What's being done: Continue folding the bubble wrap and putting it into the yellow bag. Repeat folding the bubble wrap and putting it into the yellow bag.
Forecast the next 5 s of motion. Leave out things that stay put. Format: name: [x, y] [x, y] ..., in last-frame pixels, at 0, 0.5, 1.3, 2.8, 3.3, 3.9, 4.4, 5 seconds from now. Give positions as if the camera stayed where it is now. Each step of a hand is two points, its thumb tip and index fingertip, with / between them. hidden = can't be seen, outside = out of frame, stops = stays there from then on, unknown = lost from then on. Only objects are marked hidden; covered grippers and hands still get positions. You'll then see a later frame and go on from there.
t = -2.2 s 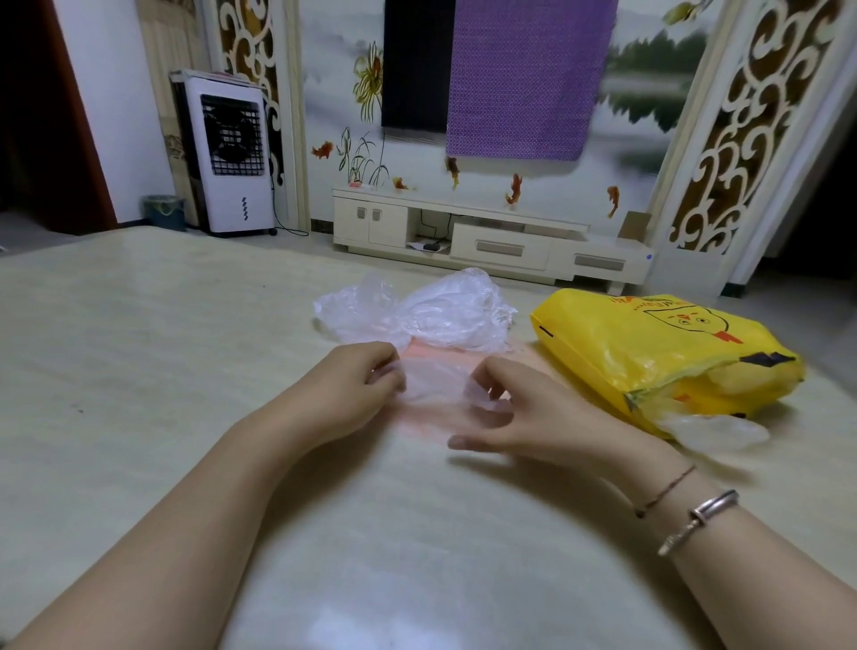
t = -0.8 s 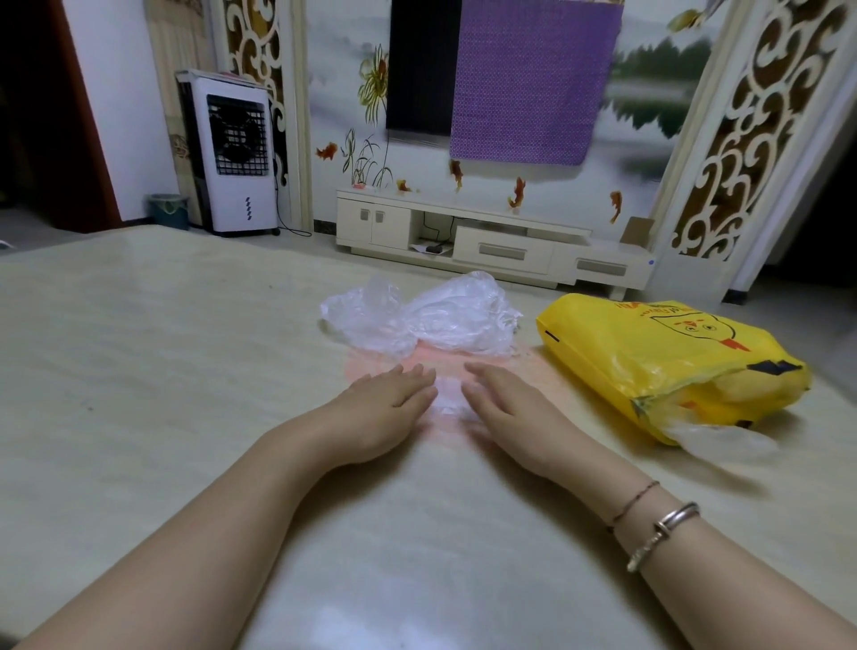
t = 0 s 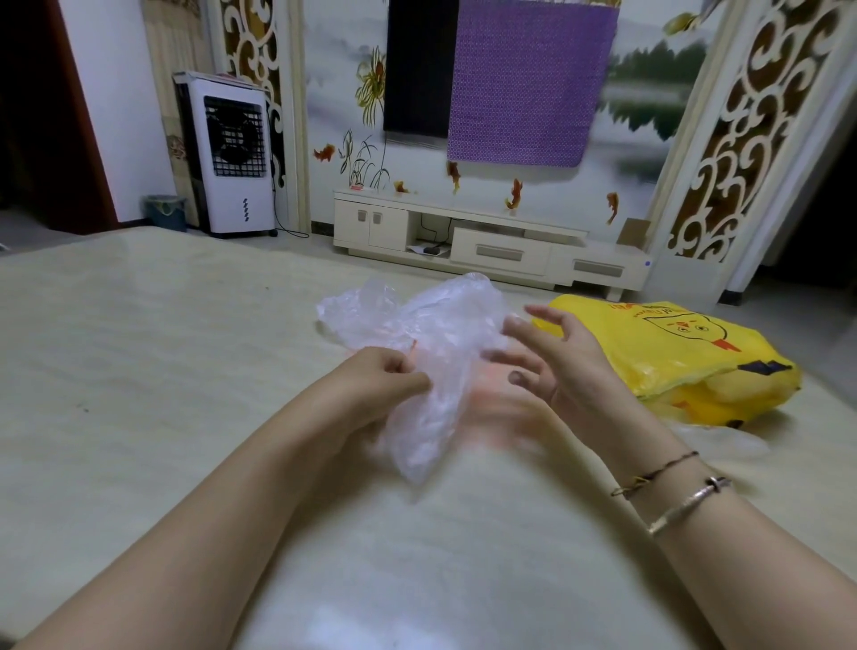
translucent plastic wrap: [431, 399] [439, 401] [437, 392] [437, 402] [628, 435] hidden hidden hidden
left hand: [431, 383]/[415, 388] [413, 392]/[391, 368] [441, 365]/[411, 411] [415, 382]/[414, 386] [543, 406]/[539, 402] [635, 420]/[625, 429] [647, 411]/[610, 422] [535, 407]/[526, 406]
right hand: [506, 322]/[523, 309] [457, 422]/[449, 403] [447, 380]/[472, 386] [449, 390]/[454, 387] [669, 434]/[666, 429] [657, 420]/[624, 402] [696, 438]/[640, 383] [660, 411]/[607, 407]

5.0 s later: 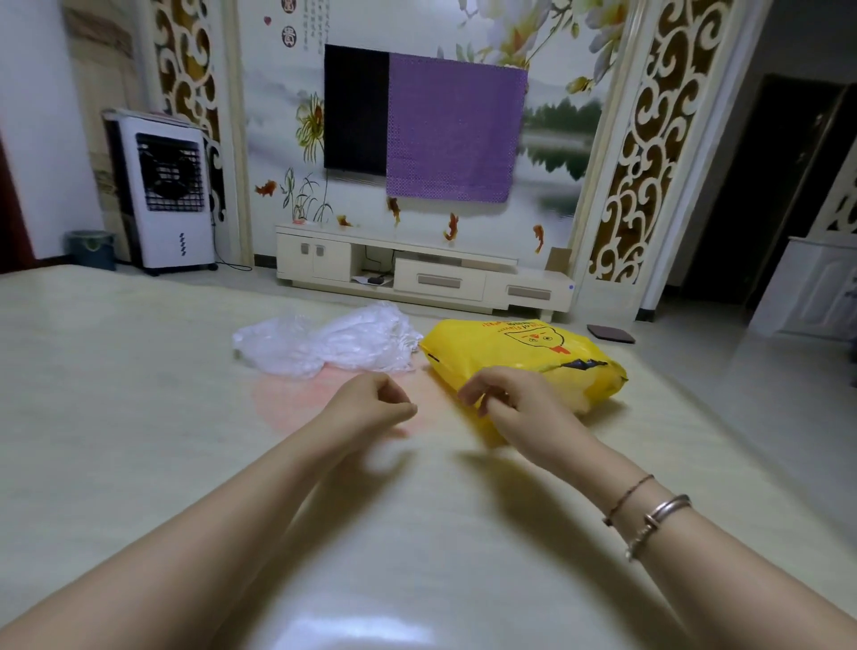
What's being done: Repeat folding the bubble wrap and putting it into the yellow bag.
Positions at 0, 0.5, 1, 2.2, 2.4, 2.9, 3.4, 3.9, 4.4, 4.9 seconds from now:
translucent plastic wrap: [281, 343] [281, 343] [295, 355] [326, 384] [333, 393] [321, 397] [348, 430] [335, 395] [343, 433] [338, 436]
left hand: [411, 408]/[405, 408] [261, 367]/[268, 365] [265, 333]/[237, 311] [298, 341]/[310, 343] [316, 364]/[314, 364] [288, 343]/[272, 342] [325, 362]/[332, 377] [267, 354]/[266, 359] [316, 392]/[322, 374] [325, 435]/[327, 383]
right hand: [498, 401]/[459, 402] [307, 351]/[287, 343] [333, 331]/[307, 308] [329, 365]/[313, 363] [339, 370]/[320, 367] [350, 359]/[344, 373] [337, 342]/[339, 384] [378, 362]/[374, 369] [368, 381]/[351, 375] [338, 444]/[346, 388]

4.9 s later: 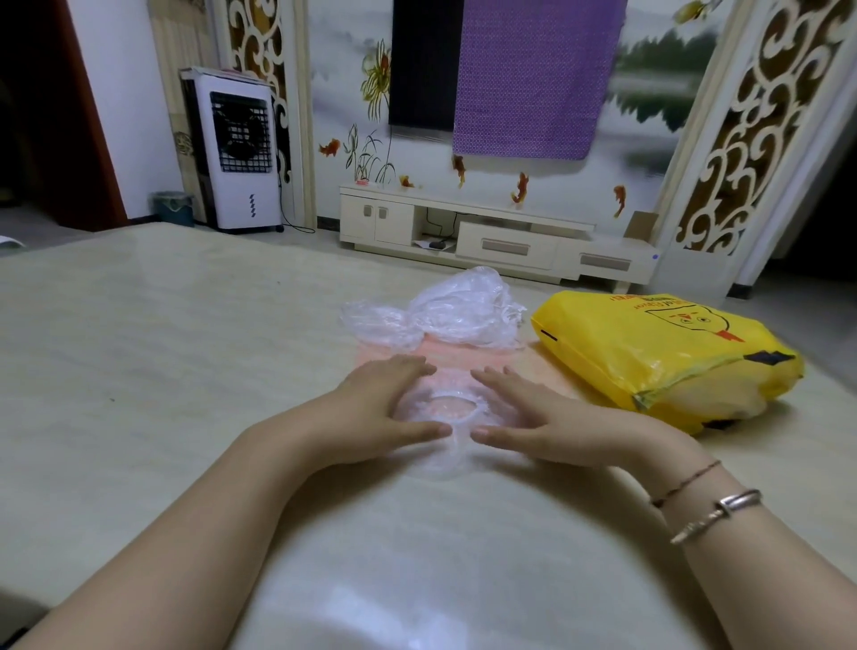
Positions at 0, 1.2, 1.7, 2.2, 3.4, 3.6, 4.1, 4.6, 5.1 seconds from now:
translucent plastic wrap: [453, 421] [450, 395] [439, 400] [462, 408] [433, 385] [431, 384] [422, 391] [431, 391] [422, 401]
left hand: [451, 423]/[443, 361] [399, 360]/[385, 375] [408, 384]/[374, 372] [474, 386]/[475, 366] [432, 344]/[418, 371] [415, 390]/[403, 362] [423, 383]/[404, 358] [440, 399]/[417, 399] [404, 379]/[386, 382]
right hand: [469, 436]/[463, 368] [488, 371]/[503, 386] [488, 386]/[505, 399] [506, 349]/[503, 363] [436, 378]/[455, 374] [445, 360]/[474, 355] [445, 423]/[422, 389] [439, 383]/[453, 381] [427, 389]/[438, 381]

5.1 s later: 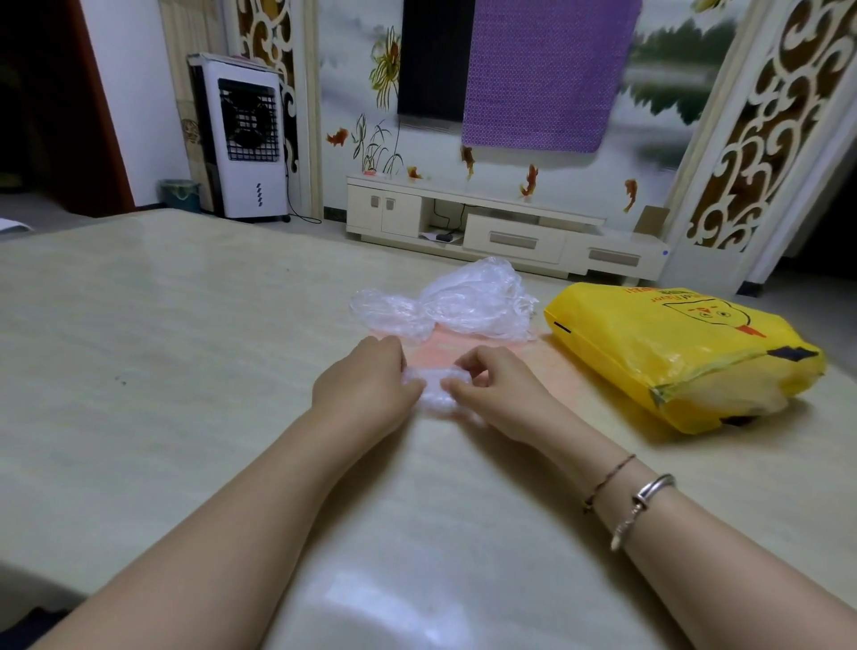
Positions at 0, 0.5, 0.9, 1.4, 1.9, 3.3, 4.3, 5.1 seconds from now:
translucent plastic wrap: [434, 390] [573, 345] [731, 396] hidden hidden hidden hidden hidden
translucent plastic wrap: [391, 312] [391, 312] [391, 312] [391, 312] [391, 312] [439, 361] [431, 334] [466, 393]
yellow bag with cartoon chick: [683, 350] [683, 350] [675, 348] [657, 344] [683, 348] [672, 349] stops
left hand: [416, 368]/[398, 370] [518, 328]/[508, 342] [665, 393]/[645, 399] [656, 405]/[637, 405] [649, 418]/[644, 404] [434, 308]/[407, 277] [393, 306]/[376, 306] [443, 332]/[444, 337]
right hand: [439, 378]/[450, 371] [615, 354]/[607, 342] [764, 411]/[745, 409] [640, 369]/[622, 365] [765, 427]/[701, 406] [471, 309]/[465, 315] [470, 318]/[466, 319] [465, 294]/[465, 313]

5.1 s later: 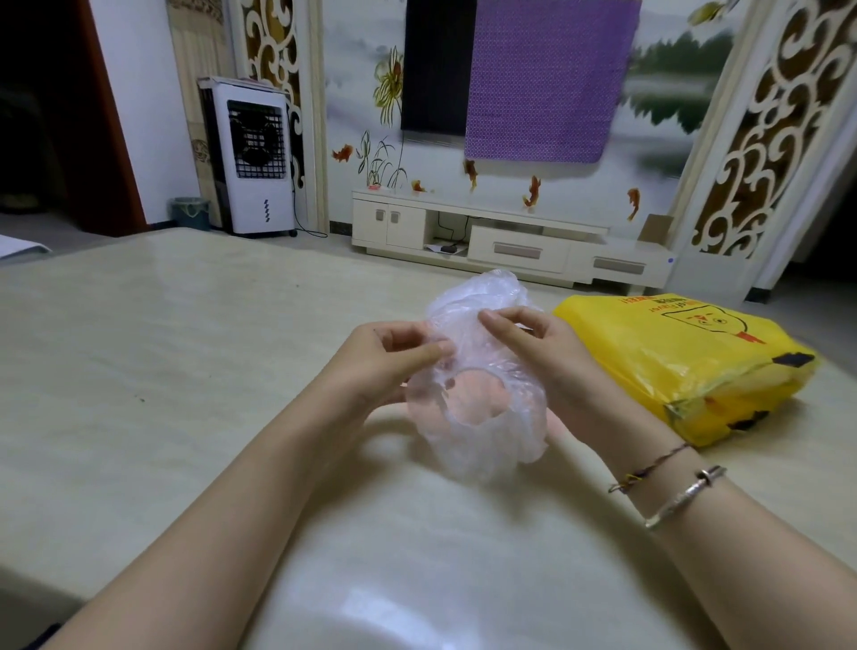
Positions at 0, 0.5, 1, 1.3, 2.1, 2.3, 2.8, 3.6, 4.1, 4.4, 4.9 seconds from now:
translucent plastic wrap: [475, 406] [442, 362] [457, 405] [459, 402] [453, 407] [457, 406] [467, 407] [461, 395] [471, 393] [464, 366] [442, 398]
left hand: [452, 347]/[453, 351] [382, 304]/[366, 314] [394, 344]/[369, 357] [399, 379]/[378, 347] [438, 414]/[427, 364] [450, 411]/[432, 365] [459, 446]/[448, 393] [402, 380]/[395, 359] [492, 345]/[478, 334] [465, 361]/[459, 335] [407, 375]/[384, 330]
right hand: [473, 310]/[473, 328] [473, 346]/[465, 350] [496, 339]/[516, 359] [518, 362]/[514, 337] [469, 426]/[484, 368] [471, 439]/[482, 358] [507, 411]/[496, 395] [510, 379]/[533, 375] [521, 355]/[509, 339] [529, 322]/[534, 299] [467, 421]/[453, 413]

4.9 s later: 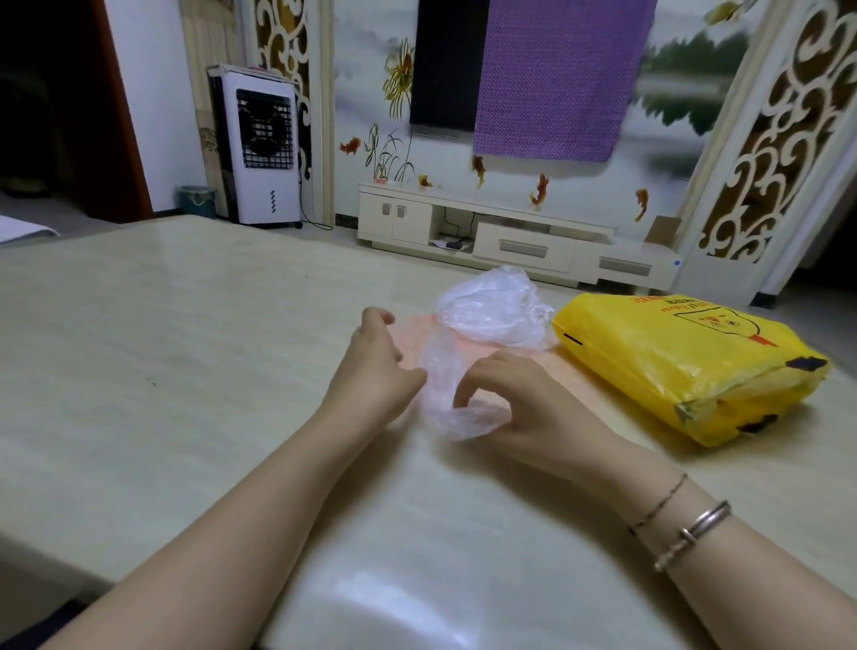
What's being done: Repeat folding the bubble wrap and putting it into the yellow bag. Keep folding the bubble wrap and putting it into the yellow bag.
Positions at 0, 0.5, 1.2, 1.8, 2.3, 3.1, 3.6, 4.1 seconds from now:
translucent plastic wrap: [453, 391] [457, 380] [450, 385] [454, 391] [478, 388] [751, 407] hidden hidden
yellow bag with cartoon chick: [687, 360] [687, 360] [687, 360] [687, 360] [687, 360] [758, 355] [725, 351] [742, 364]
left hand: [417, 368]/[395, 322] [446, 338]/[433, 376] [430, 377]/[426, 358] [432, 373]/[432, 365] [445, 368]/[427, 357] [707, 401]/[681, 408] [677, 405]/[661, 407] [672, 415]/[662, 408]
right hand: [478, 415]/[464, 406] [465, 380]/[471, 387] [465, 416]/[448, 395] [467, 378]/[478, 374] [496, 379]/[502, 366] [766, 418]/[760, 400] [651, 409]/[617, 390] [809, 440]/[739, 407]

